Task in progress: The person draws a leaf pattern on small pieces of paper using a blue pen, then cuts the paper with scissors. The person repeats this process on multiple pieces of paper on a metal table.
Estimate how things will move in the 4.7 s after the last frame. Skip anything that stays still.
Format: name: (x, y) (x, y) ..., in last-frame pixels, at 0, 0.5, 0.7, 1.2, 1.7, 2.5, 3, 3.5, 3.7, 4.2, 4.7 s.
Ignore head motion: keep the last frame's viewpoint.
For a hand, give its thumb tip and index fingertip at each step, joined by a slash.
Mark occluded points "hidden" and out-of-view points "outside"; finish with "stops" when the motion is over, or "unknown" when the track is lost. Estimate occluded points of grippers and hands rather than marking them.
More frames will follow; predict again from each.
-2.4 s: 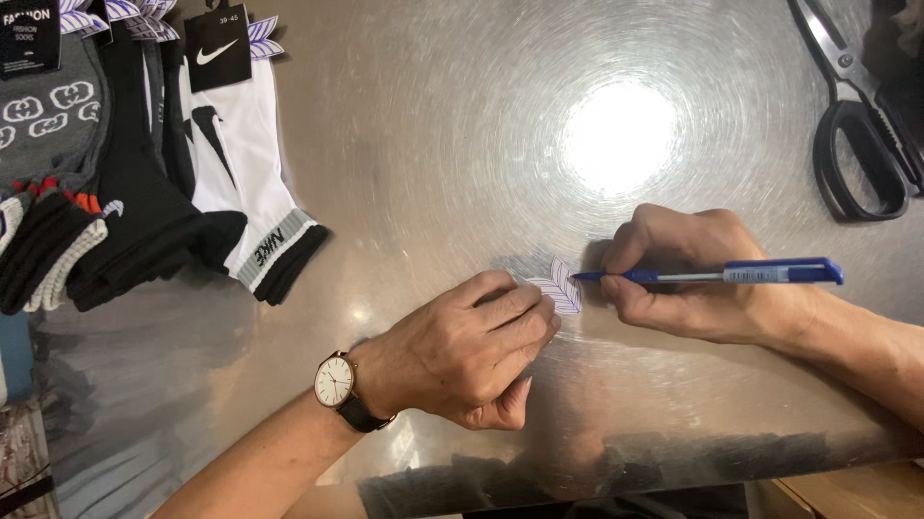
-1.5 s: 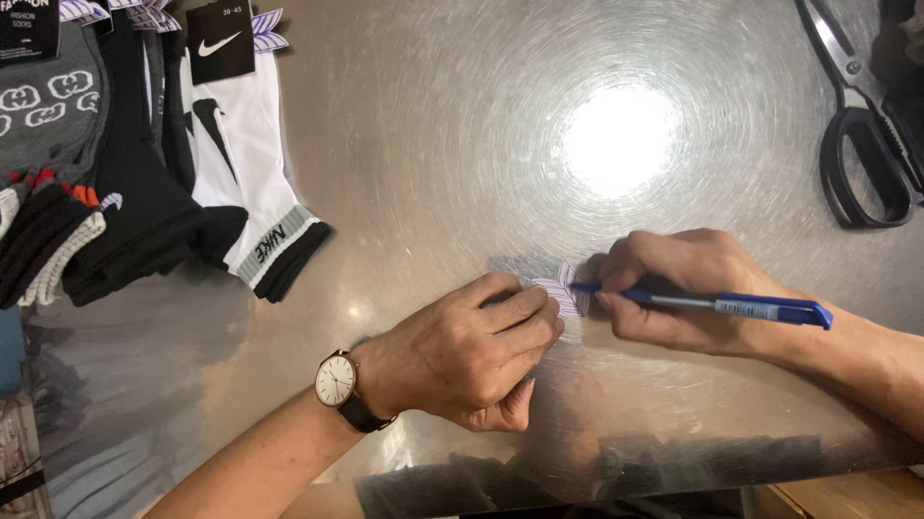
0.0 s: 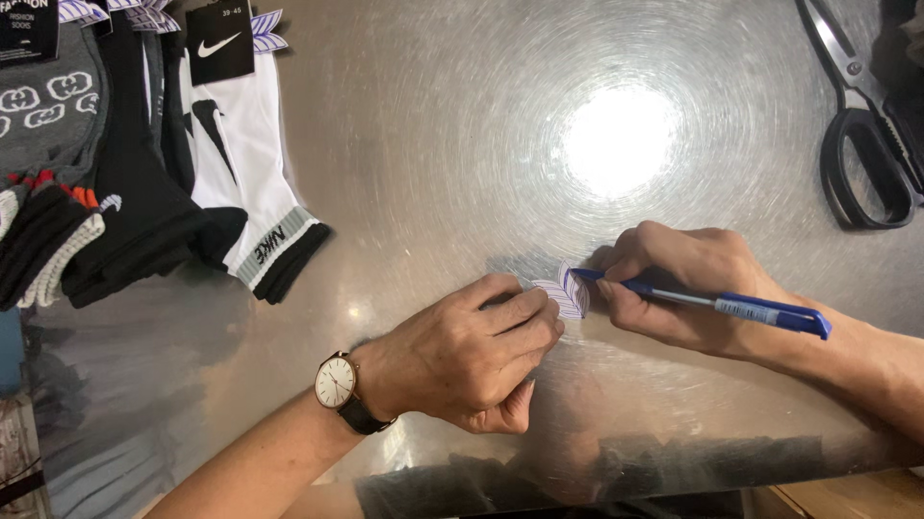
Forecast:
left hand: (520, 374)/(520, 348) (522, 376)/(520, 349) (520, 376)/(517, 351) (522, 377)/(521, 349) (520, 377)/(519, 352) (517, 376)/(537, 339) (517, 377)/(526, 350) (516, 375)/(529, 347) (516, 376)/(533, 344) (516, 375)/(533, 346) (519, 371)/(551, 334)
right hand: (606, 298)/(620, 284) (606, 312)/(625, 299) (606, 312)/(626, 296) (604, 314)/(624, 300) (605, 299)/(622, 285) (610, 325)/(632, 306) (609, 305)/(632, 288) (609, 309)/(631, 296) (605, 317)/(627, 302) (605, 314)/(627, 303) (616, 327)/(632, 315)

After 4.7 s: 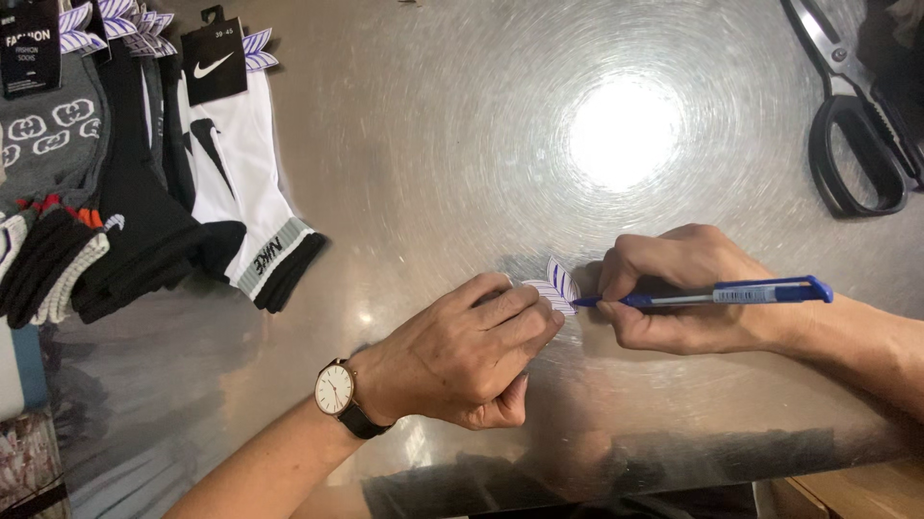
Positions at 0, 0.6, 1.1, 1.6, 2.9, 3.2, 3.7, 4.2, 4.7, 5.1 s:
blue ballpoint pen: (702, 297) (701, 306) (702, 300) (701, 303) (699, 287) (700, 287) (720, 264) (713, 267) (706, 278) (708, 280)
leaf-shaped paper cutout with blue lines: (554, 290) (555, 290) (555, 288) (553, 289) (549, 282) (550, 284) (552, 284) (581, 305) stops
left hand: (512, 369)/(543, 331) (514, 369)/(545, 328) (513, 370)/(544, 328) (511, 370)/(543, 326) (518, 360)/(546, 316) (516, 358)/(546, 315) (517, 362)/(547, 313) (528, 390)/(555, 326) stops
right hand: (609, 321)/(625, 308) (603, 320)/(622, 309) (602, 317)/(622, 304) (600, 319)/(623, 304) (601, 310)/(620, 295) (599, 313)/(619, 292) (610, 292)/(630, 289) (624, 301)/(633, 292) (618, 308)/(631, 299) (613, 309)/(630, 299)

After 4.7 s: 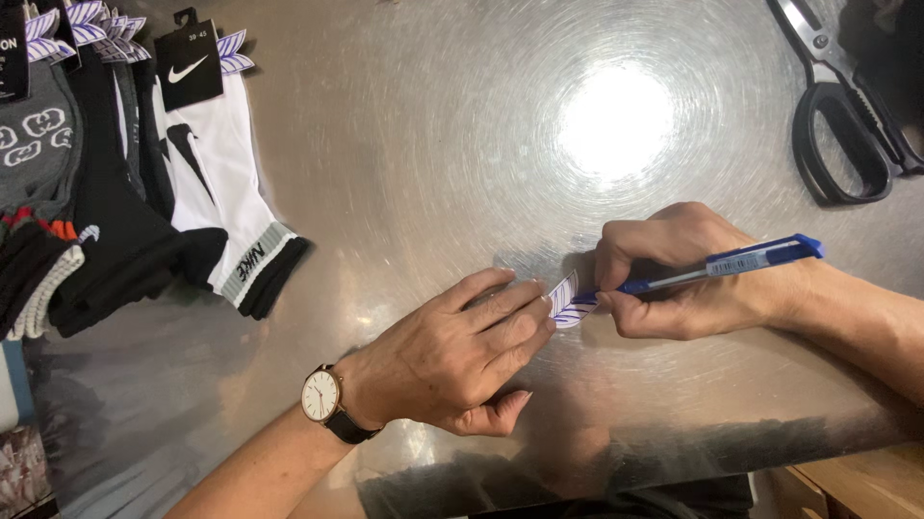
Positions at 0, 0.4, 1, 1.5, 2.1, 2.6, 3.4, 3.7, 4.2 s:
blue ballpoint pen: (697, 272) (699, 275) (702, 276) (702, 269) (690, 294) (698, 284) (692, 298) (693, 302) (688, 304)
right hand: (610, 305)/(622, 296) (604, 306)/(621, 296) (605, 305)/(622, 294) (605, 296)/(622, 286) (600, 323)/(615, 308) (600, 311)/(618, 302) (599, 318)/(618, 311) (599, 318)/(617, 315) (595, 327)/(610, 313)

